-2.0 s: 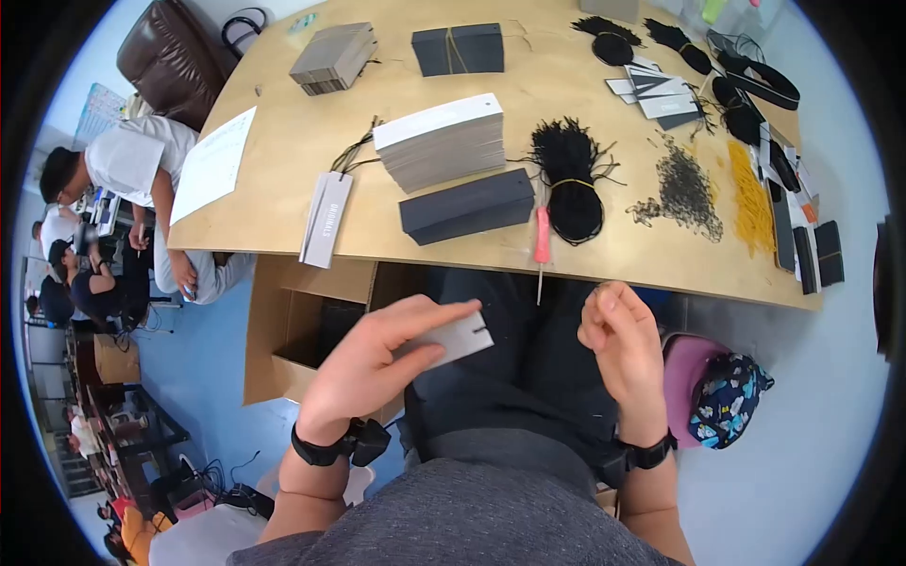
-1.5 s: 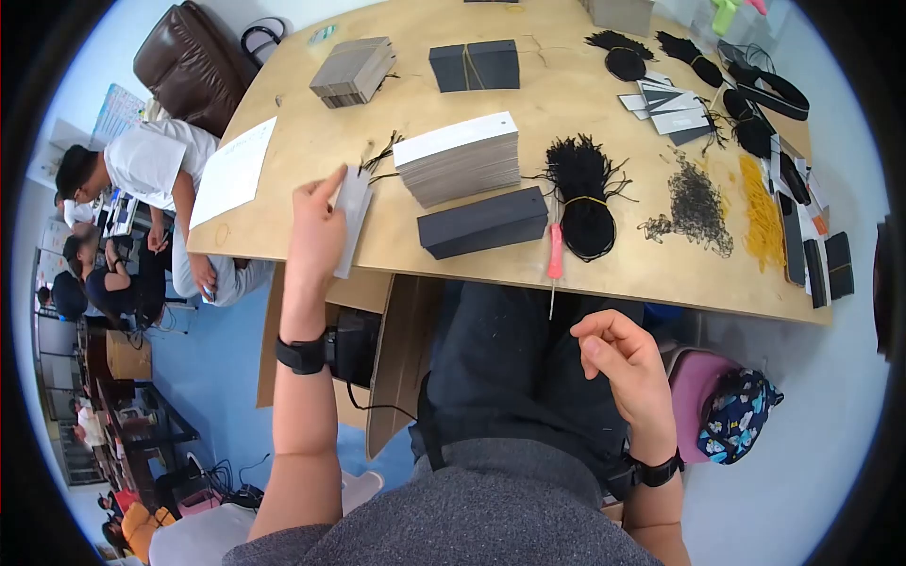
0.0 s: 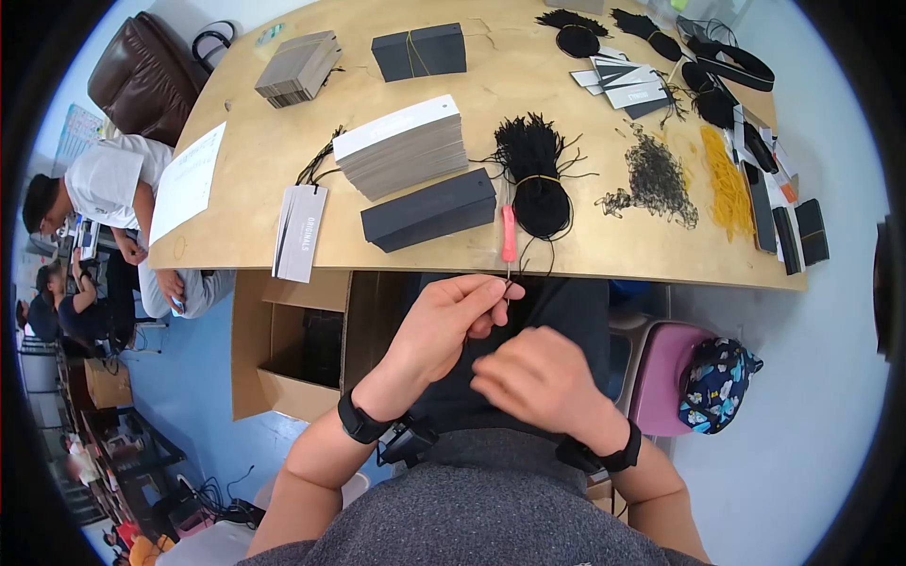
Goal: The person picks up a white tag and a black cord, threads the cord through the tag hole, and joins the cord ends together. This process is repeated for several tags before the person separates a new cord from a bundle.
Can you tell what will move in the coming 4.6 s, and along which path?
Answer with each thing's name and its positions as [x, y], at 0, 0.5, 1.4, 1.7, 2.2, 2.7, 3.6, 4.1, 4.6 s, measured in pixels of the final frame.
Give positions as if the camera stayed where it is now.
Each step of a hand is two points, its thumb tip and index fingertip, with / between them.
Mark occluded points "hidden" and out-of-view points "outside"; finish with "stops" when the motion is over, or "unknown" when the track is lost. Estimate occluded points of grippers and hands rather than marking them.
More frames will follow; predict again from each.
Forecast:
black cord: [504, 297] [506, 303] [489, 293] [504, 302] [501, 315] [511, 305] stops
small black safety pin: hidden hidden hidden hidden hidden hidden [537, 288] [514, 300] [510, 303]
left hand: [500, 282]/[518, 291] [494, 303]/[510, 313] [474, 292]/[487, 293] [494, 308]/[505, 305] [498, 319]/[503, 327] [502, 309]/[507, 305] [502, 299]/[509, 298] stops
right hand: [484, 378]/[488, 368] [531, 284]/[531, 275] [518, 326]/[523, 316] [513, 303]/[520, 293] [516, 314]/[514, 298] [596, 244]/[601, 241] [541, 281]/[536, 295] [516, 294]/[516, 309] [522, 310]/[526, 295]

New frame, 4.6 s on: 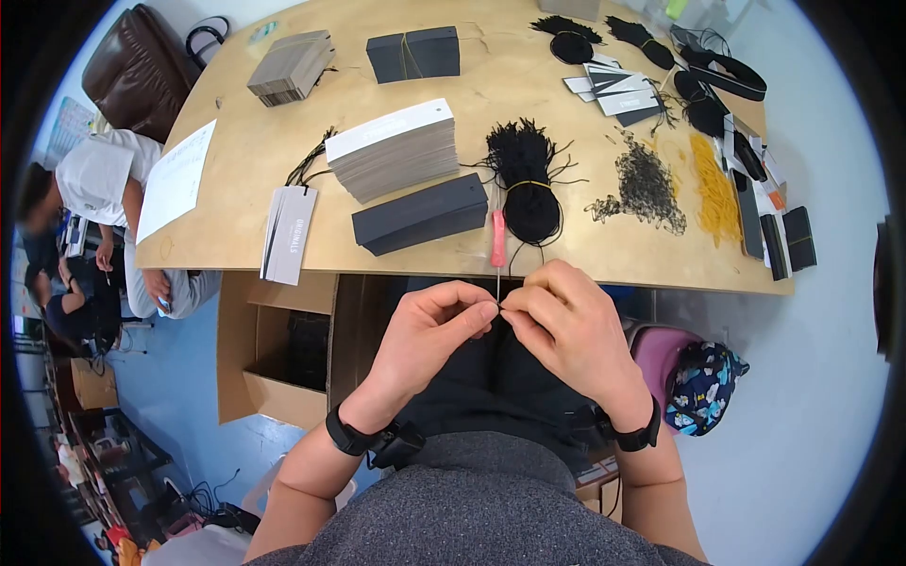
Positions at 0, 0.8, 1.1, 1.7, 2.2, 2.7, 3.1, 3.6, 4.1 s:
black cord: [500, 308] [500, 308] [494, 304] [495, 315] [488, 317] [484, 311] [485, 308] [500, 312] [567, 303]
left hand: [488, 308]/[494, 303] [480, 321]/[486, 308] [481, 313]/[489, 301] [485, 318]/[495, 312] [482, 326]/[486, 324] [476, 313]/[476, 308] [477, 318]/[483, 308] [479, 319]/[492, 307] [452, 333]/[462, 307]
right hand: [513, 315]/[517, 300] [528, 309]/[541, 304] [515, 317]/[529, 316] [518, 316]/[515, 300] [507, 330]/[507, 318] [504, 322]/[509, 307] [499, 315]/[506, 313] [527, 315]/[538, 306] [572, 321]/[570, 293]

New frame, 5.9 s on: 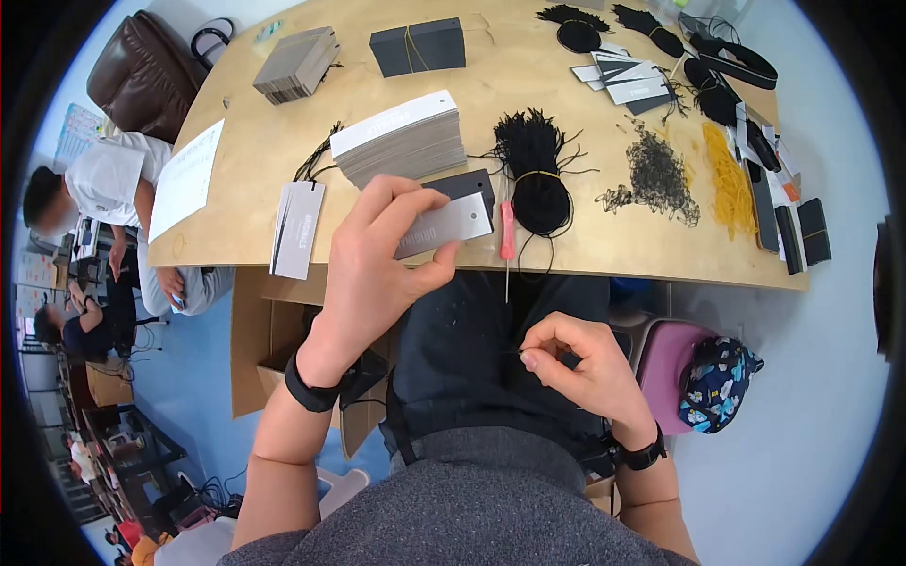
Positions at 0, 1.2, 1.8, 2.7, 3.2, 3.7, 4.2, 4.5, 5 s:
white tag: [442, 226] [475, 307] [488, 299] [468, 339] [456, 329] [451, 328] [458, 347] [421, 377] [298, 216]
black cord: hidden [547, 340] [508, 301] [499, 337] [487, 338] [488, 330] [546, 312] [519, 332] [313, 175]
left hand: [440, 242]/[436, 201] [484, 323]/[485, 291] [494, 314]/[497, 296] [472, 350]/[490, 329] [459, 343]/[473, 320] [458, 343]/[471, 314] [454, 364]/[479, 324] [412, 381]/[440, 338] [288, 202]/[283, 160]

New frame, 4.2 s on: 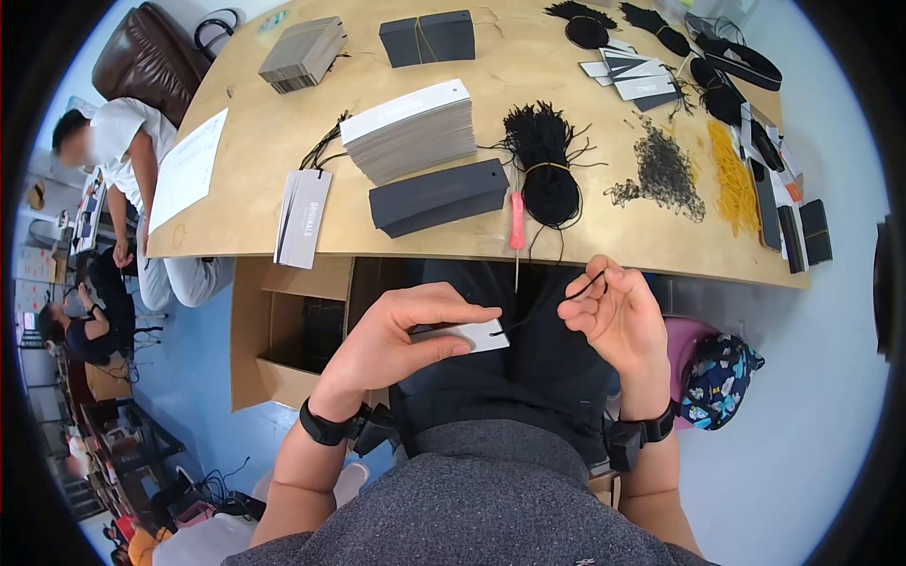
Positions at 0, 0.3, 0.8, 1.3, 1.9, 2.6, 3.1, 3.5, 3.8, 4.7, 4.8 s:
white tag: [469, 337] [432, 367] [305, 204] [319, 187] [301, 218] stops
black cord: [559, 301] [535, 320] [323, 162] [328, 132] [324, 139] stops
black cord: [546, 236] [546, 236] [546, 236] [546, 236] [546, 236] [523, 279] [495, 293] [480, 274] [474, 284] [505, 286] [506, 286]
left hand: [465, 354]/[491, 313] [423, 371]/[451, 327] [295, 189]/[291, 147] [303, 188]/[305, 147] [317, 274]/[323, 247] [508, 294]/[537, 302] [482, 260]/[510, 269] [466, 248]/[494, 253] [468, 252]/[496, 256] [496, 276]/[516, 280] [497, 279]/[515, 281]
right hand: [612, 272]/[589, 274] [597, 287]/[571, 287] [574, 329]/[545, 312] [567, 316]/[546, 301] [562, 280]/[568, 258] [532, 328]/[534, 314] [496, 369]/[500, 351] [492, 367]/[480, 361] [509, 340]/[491, 329] [517, 293]/[523, 282] [516, 291]/[522, 280]

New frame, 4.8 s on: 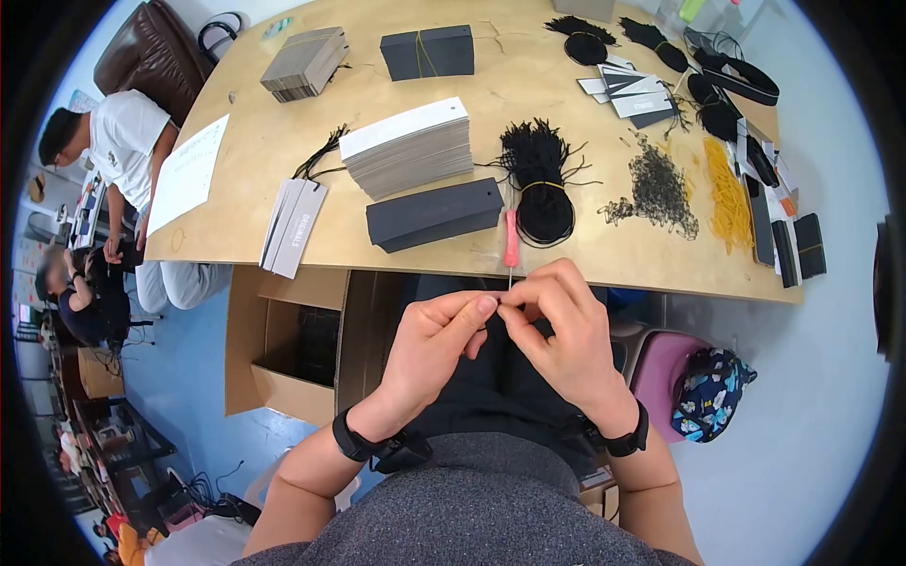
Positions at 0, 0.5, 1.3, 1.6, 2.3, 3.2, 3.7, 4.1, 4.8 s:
black cord: [498, 303] [501, 311] [506, 313] [489, 302] [495, 288] [502, 298] [499, 296] [505, 295] [503, 333]
small black safety pin: hidden hidden hidden hidden [609, 220] [509, 295] [508, 299] [506, 300] hidden
left hand: [489, 297]/[507, 299] [495, 310]/[507, 300] [495, 318]/[499, 310] [484, 312]/[488, 301] [487, 290]/[491, 285] [489, 299]/[496, 297] [483, 296]/[491, 289] [491, 294]/[496, 287] [491, 336]/[499, 330]
right hand: [507, 310]/[513, 299] [510, 317]/[510, 304] [522, 318]/[528, 306] [615, 243]/[623, 236] [609, 210]/[615, 206] [518, 283]/[519, 290] [525, 297]/[517, 274] [514, 302]/[513, 269] [548, 334]/[543, 314]

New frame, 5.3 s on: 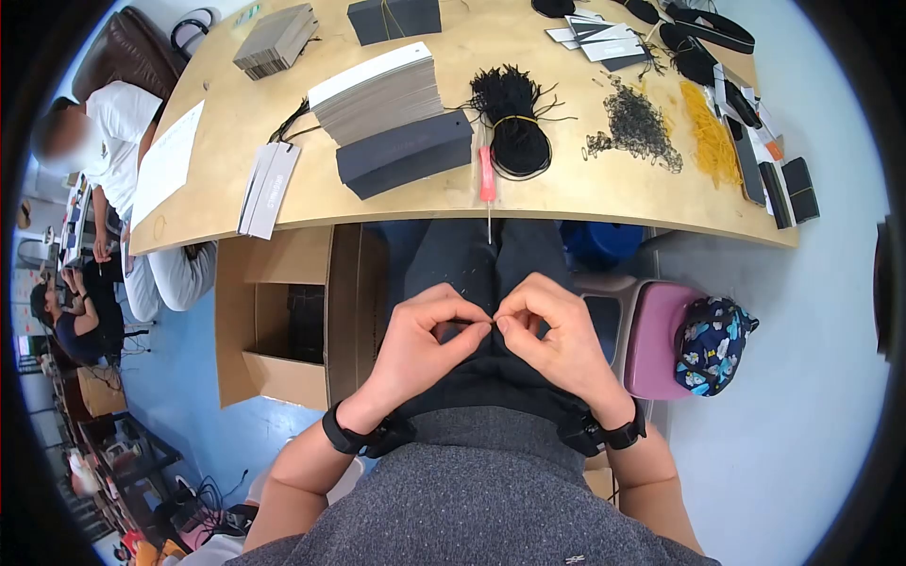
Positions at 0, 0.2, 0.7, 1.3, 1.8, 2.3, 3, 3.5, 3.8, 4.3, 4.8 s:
black cord: [491, 323] [480, 342] [429, 311] [419, 302] [413, 300] [405, 295] [468, 226] [461, 223] [463, 220] [467, 230] [447, 224]
left hand: [482, 330]/[483, 323] [470, 342]/[470, 339] [422, 311]/[425, 309] [411, 300]/[415, 297] [410, 300]/[415, 301] [395, 296]/[403, 299] [458, 233]/[463, 223] [450, 230]/[453, 219] [452, 229]/[455, 218] [455, 239]/[464, 231] [425, 235]/[444, 224]
right hand: [502, 325]/[505, 319] [501, 342]/[501, 336] [542, 292]/[541, 286] [541, 286]/[540, 279] [488, 286]/[488, 282] [494, 295]/[496, 295] [516, 213]/[497, 216] [489, 211]/[474, 215] [484, 212]/[469, 220] [486, 236]/[481, 207] [485, 224]/[488, 211]

